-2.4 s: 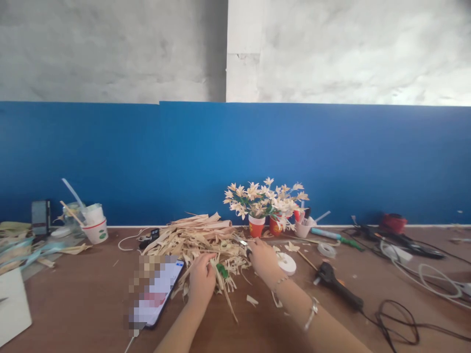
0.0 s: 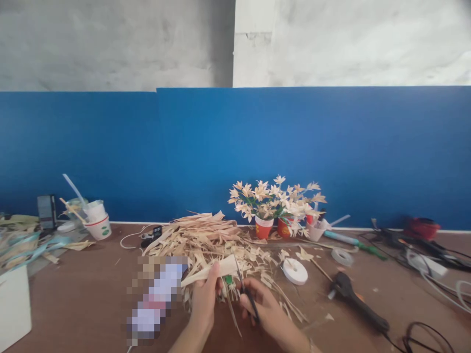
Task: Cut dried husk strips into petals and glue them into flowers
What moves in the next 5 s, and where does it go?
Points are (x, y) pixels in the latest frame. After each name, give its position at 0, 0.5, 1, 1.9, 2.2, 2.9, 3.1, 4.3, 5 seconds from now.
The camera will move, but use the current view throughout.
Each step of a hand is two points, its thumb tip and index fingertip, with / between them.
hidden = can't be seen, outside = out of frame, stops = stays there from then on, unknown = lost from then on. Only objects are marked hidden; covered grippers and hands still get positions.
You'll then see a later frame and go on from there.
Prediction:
black-handled scissors: (244, 290) (246, 291) (253, 282) (256, 278) (257, 277) (246, 301) (245, 301) (252, 300) (253, 304)
wide tapered dried husk strip: (213, 270) (213, 270) (230, 275) (231, 277) (232, 280) (214, 270) (215, 271) (215, 271) (216, 275)
left hand: (217, 263)/(220, 282) (217, 264)/(218, 280) (241, 279)/(239, 278) (245, 283)/(242, 293) (247, 284)/(244, 294) (223, 265)/(219, 282) (224, 265)/(220, 283) (225, 262)/(223, 268) (228, 265)/(225, 273)
right hand: (240, 298)/(238, 292) (235, 296)/(239, 296) (242, 294)/(248, 283) (246, 291)/(250, 280) (248, 290)/(250, 279) (238, 315)/(240, 306) (236, 313)/(240, 305) (243, 306)/(249, 306) (250, 318)/(254, 317)

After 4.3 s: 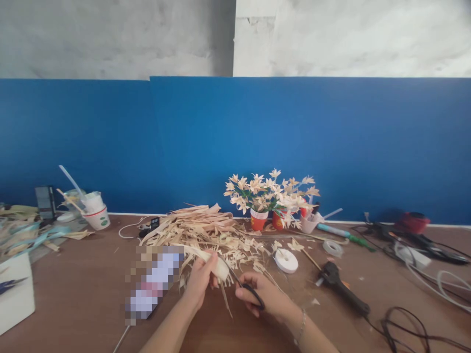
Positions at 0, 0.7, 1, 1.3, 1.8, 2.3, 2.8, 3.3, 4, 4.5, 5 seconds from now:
left hand: (219, 252)/(217, 257) (221, 255)/(219, 262) (224, 258)/(220, 266) (224, 258)/(219, 271) (218, 251)/(215, 268) (220, 254)/(218, 269) (220, 253)/(217, 270) (217, 251)/(215, 267) (220, 254)/(218, 262) (217, 253)/(214, 261) (218, 254)/(214, 264)
right hand: (234, 291)/(240, 292) (240, 302)/(245, 301) (242, 308)/(246, 306) (243, 307)/(246, 305) (242, 311)/(243, 304) (240, 310)/(242, 303) (240, 312)/(244, 304) (238, 309)/(242, 301) (235, 298)/(243, 293) (237, 299)/(244, 295) (247, 300)/(249, 299)

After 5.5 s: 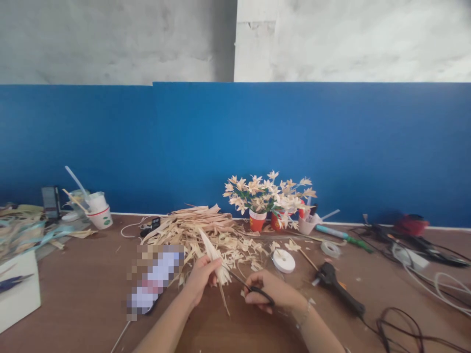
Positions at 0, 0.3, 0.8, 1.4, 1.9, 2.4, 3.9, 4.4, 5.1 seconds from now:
black-handled scissors: (249, 287) (251, 286) (256, 280) (249, 279) (247, 280) (247, 280) (237, 238) (235, 235) (240, 232)
wide tapered dried husk strip: (214, 257) (218, 256) (223, 251) (220, 253) (221, 255) (220, 254) (201, 246) stops
left hand: (223, 259)/(219, 268) (227, 257)/(223, 263) (232, 251)/(228, 259) (229, 252)/(226, 260) (231, 254)/(228, 259) (230, 253)/(227, 260) (209, 248)/(204, 255) stops
right hand: (245, 300)/(246, 298) (248, 300)/(249, 296) (252, 292)/(253, 289) (241, 288)/(244, 285) (237, 285)/(243, 282) (235, 281)/(242, 280) (238, 246)/(233, 238) (238, 244)/(234, 235) (241, 240)/(238, 230)

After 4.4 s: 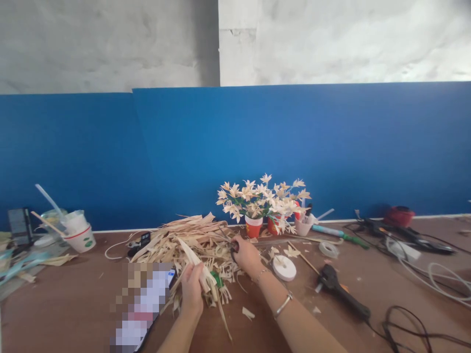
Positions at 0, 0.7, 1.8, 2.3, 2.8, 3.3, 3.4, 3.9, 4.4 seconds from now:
black-handled scissors: (233, 244) (237, 240) (256, 256) (258, 288) (251, 304) stops
wide tapered dried husk strip: (197, 263) (197, 263) (242, 296) (211, 267) (218, 270) stops
left hand: (204, 264)/(200, 272) (204, 264)/(201, 271) (250, 294)/(251, 290) (220, 262)/(219, 271) (228, 267)/(227, 274) (227, 265)/(226, 276) stops
right hand: (236, 253)/(231, 244) (239, 248)/(235, 238) (256, 261)/(251, 251) (245, 290)/(247, 289) (242, 311)/(243, 310) (239, 310)/(242, 312) (240, 311)/(242, 312) (239, 311)/(242, 312) (240, 307)/(246, 311)

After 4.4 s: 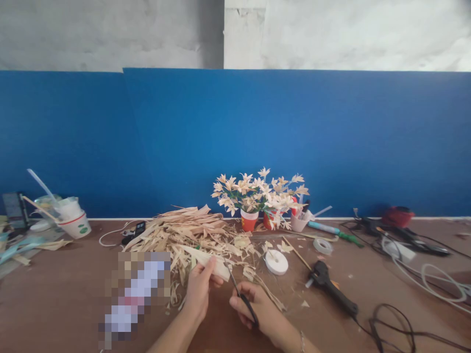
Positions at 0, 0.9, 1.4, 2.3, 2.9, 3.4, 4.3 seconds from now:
black-handled scissors: (240, 295) (244, 300) (244, 303) (246, 306) (245, 306) (246, 307) (246, 302)
right hand: (229, 299)/(235, 302) (234, 307)/(240, 308) (236, 316)/(243, 315) (237, 320)/(243, 317) (234, 321)/(240, 317) (238, 324)/(243, 317) (237, 316)/(245, 314)

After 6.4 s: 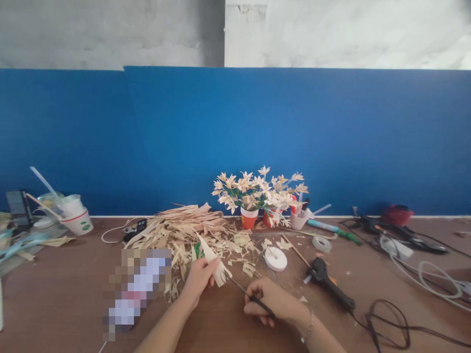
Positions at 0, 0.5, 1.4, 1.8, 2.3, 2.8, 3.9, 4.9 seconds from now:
black-handled scissors: (250, 297) (251, 298) (244, 293) (243, 290) (243, 290) (243, 290) (249, 302) (247, 302)
left hand: (221, 256)/(217, 273) (223, 260)/(221, 274) (222, 256)/(220, 259) (222, 256)/(221, 260) (222, 257)/(220, 259) (222, 256)/(220, 259) (224, 260)/(222, 267) (218, 255)/(215, 268)
right hand: (244, 310)/(248, 309) (246, 312)/(248, 310) (234, 304)/(241, 302) (232, 300)/(239, 298) (232, 300)/(239, 298) (233, 297)/(241, 298) (239, 313)/(245, 311) (238, 317)/(244, 314)

